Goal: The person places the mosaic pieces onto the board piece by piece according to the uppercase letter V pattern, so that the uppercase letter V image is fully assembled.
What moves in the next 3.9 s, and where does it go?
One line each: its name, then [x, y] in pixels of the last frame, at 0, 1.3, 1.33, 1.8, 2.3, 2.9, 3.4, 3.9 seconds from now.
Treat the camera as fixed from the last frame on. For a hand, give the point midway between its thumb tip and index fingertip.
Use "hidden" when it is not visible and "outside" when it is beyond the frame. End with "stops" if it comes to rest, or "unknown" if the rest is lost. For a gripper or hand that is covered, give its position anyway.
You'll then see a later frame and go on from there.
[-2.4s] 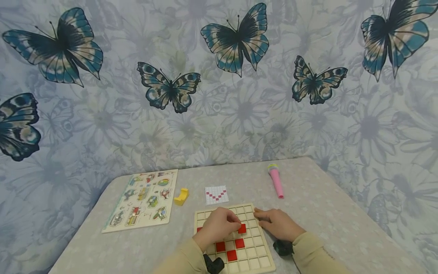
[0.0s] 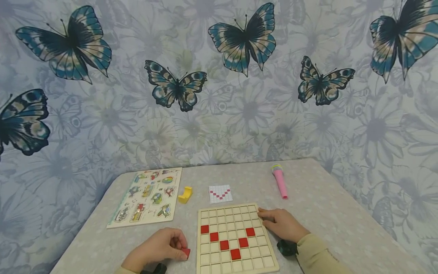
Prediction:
red square mosaic tile: [186, 253] [187, 248] [188, 248] [187, 245] [186, 237] [209, 221] [245, 216] [256, 220]
left hand: [181, 251] [182, 244] [182, 244] [182, 242] [181, 232] [205, 217] [239, 212] [250, 216]

